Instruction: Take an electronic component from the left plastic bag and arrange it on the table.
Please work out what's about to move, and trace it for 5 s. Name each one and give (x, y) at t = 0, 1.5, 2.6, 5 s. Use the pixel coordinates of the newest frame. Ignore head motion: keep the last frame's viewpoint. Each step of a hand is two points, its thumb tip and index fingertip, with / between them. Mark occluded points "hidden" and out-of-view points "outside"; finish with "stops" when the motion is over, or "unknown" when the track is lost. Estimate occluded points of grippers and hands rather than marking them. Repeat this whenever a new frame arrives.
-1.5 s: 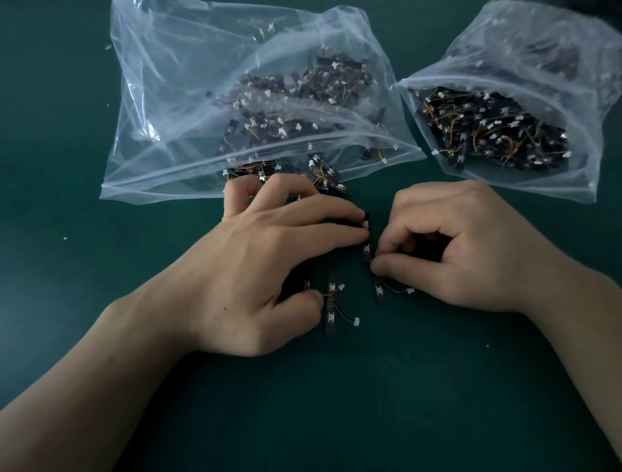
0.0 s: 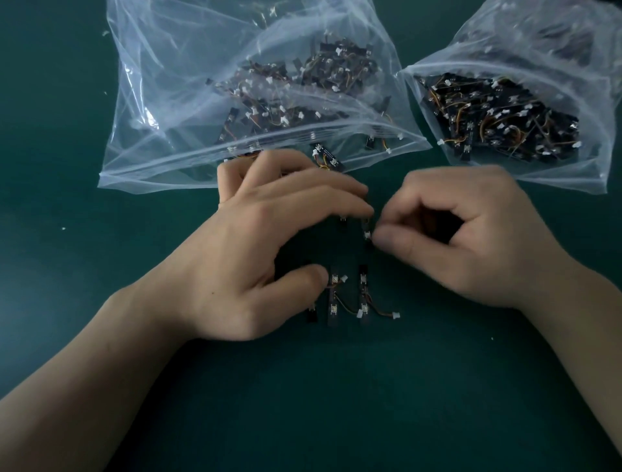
black circuit strip with orange wire: (367, 227) (380, 276) (388, 290) (390, 283)
left hand: (319, 274)/(365, 216) (311, 246)/(344, 239) (311, 246)/(343, 240) unknown
right hand: (372, 235)/(379, 235) (374, 265)/(396, 254) (379, 275)/(371, 260) (389, 281)/(376, 251)

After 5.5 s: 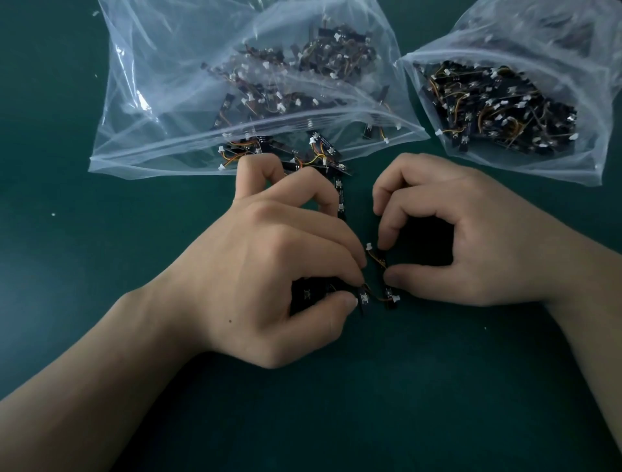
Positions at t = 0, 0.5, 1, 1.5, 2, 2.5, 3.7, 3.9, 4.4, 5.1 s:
black circuit strip with orange wire: (340, 197) (340, 196) (340, 196) (338, 199) (335, 210) (278, 221) (274, 273) stops
left hand: (357, 283)/(356, 288) (339, 231)/(349, 243) (286, 219)/(333, 203) (292, 210)/(334, 199) (311, 198)/(322, 197) (270, 220)/(282, 229) (273, 200)/(294, 217) (286, 189)/(313, 198) (282, 174)/(321, 140) (258, 177)/(304, 168)
right hand: (385, 281)/(386, 254) (383, 283)/(385, 255) (385, 224)/(374, 216) (387, 210)/(370, 207) (384, 203)/(372, 195) (383, 208)/(372, 195) (383, 216)/(369, 202) (381, 214)/(367, 200) (377, 212)/(365, 204) (356, 179)/(367, 182)

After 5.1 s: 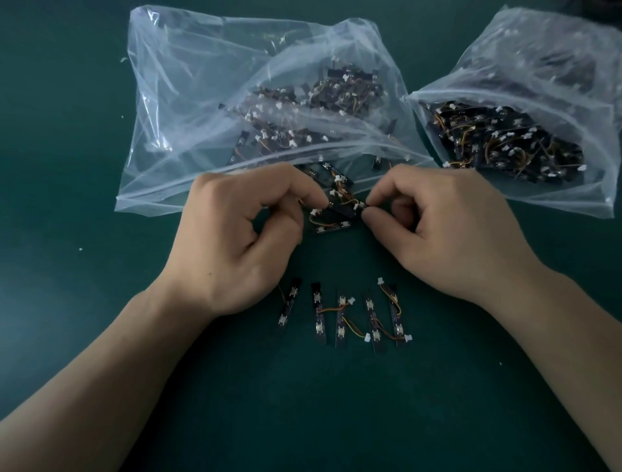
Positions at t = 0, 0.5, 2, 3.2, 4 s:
left hand: (272, 214)/(316, 205) (300, 233)/(322, 245) (271, 305)/(313, 280) (267, 310)/(322, 284) (305, 304)/(322, 276)

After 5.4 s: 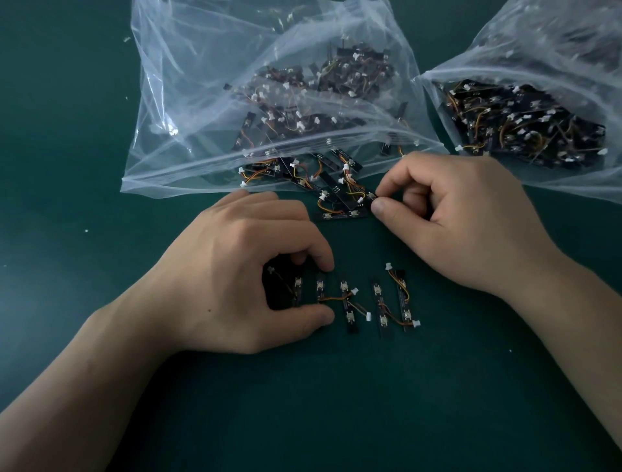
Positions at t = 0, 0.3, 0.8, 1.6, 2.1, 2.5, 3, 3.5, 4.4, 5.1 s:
black circuit strip with orange wire: (341, 215) (341, 215) (341, 215) (341, 215) (341, 214) (345, 207) (330, 219) (330, 220) (329, 222) (322, 232)
black circuit strip with orange wire: hidden hidden hidden hidden hidden (296, 206) (312, 218) (314, 221) (317, 225) (311, 233)
black circuit strip with orange wire: (359, 189) (359, 189) (377, 171) (393, 181) hidden hidden hidden hidden hidden hidden
black circuit strip with orange wire: hidden hidden (363, 200) (363, 200) (361, 187) (366, 178) (392, 182) (385, 166) (380, 183) (380, 183)
left hand: (336, 315)/(328, 275) (332, 287)/(329, 261) (311, 221)/(321, 215) (318, 189)/(339, 174) (310, 201)/(327, 191) (313, 216)/(327, 209) (299, 202)/(319, 205) (302, 217)/(313, 222) (292, 215)/(312, 219) (293, 210)/(310, 204)
right hand: (376, 203)/(385, 203) (378, 201)/(386, 203) (402, 177)/(406, 194) (389, 194)/(387, 175) (382, 198)/(394, 203) (395, 188)/(410, 195) (416, 199)/(402, 188) (395, 191)/(398, 192) (360, 232)/(342, 231) (355, 253)/(330, 235)

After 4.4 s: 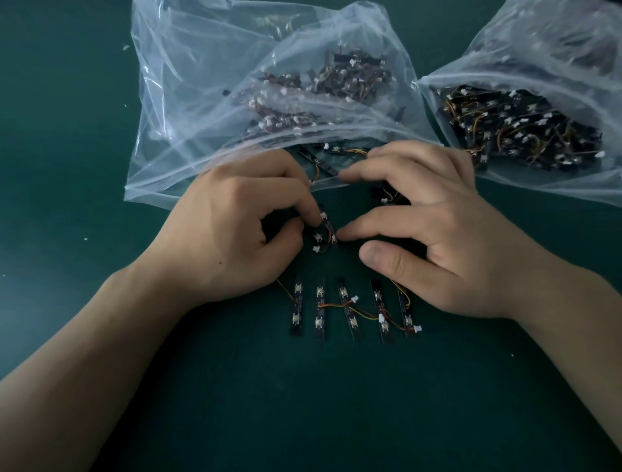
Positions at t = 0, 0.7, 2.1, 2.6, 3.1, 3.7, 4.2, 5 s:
black circuit strip with orange wire: (328, 228) (322, 238) (314, 240) (312, 245) (317, 253) stops
black circuit strip with orange wire: (317, 231) (311, 239) (301, 244) (296, 245) (298, 253) stops
black circuit strip with orange wire: hidden hidden hidden hidden hidden (394, 208) (393, 210) (354, 202)
left hand: (292, 221)/(312, 225) (293, 216)/(310, 210) (285, 223)/(310, 194) (282, 227)/(323, 198) (288, 229)/(321, 195) (294, 216)/(315, 201) (327, 241)/(320, 206) (314, 214)/(319, 188)
right hand: (360, 238)/(342, 236) (355, 259)/(330, 241) unknown

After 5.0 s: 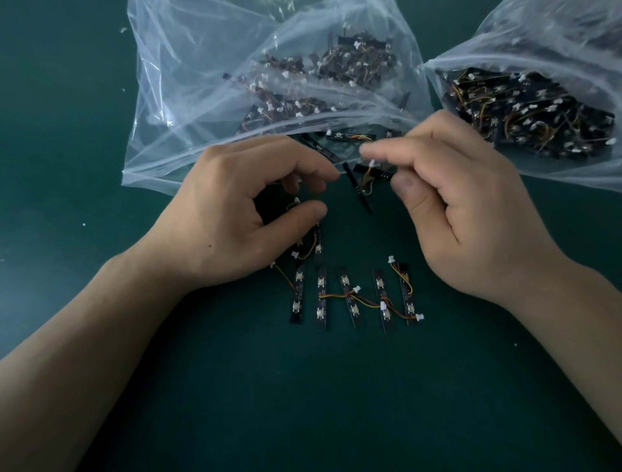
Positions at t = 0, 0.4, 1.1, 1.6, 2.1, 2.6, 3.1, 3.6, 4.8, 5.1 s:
black circuit strip with orange wire: (357, 188) (329, 212) (328, 213) (327, 215) (333, 220) (357, 228) (342, 237) (339, 242) (338, 232) (338, 232)
left hand: (316, 200)/(322, 174) (319, 198)/(326, 190) (314, 220)/(329, 191) (315, 221)/(332, 185) (318, 223)/(335, 183) (316, 224)/(334, 184) (316, 224)/(333, 186) (315, 222)/(332, 188) (314, 214)/(329, 186) (315, 215)/(328, 186)
right hand: (406, 170)/(375, 151) (402, 172)/(382, 173) (408, 200)/(392, 207) (375, 216)/(357, 223) (352, 228)/(373, 231) (374, 212)/(364, 206) (359, 234)/(353, 235) (359, 237)/(353, 230) (347, 330)/(356, 266) (345, 288)/(371, 271)

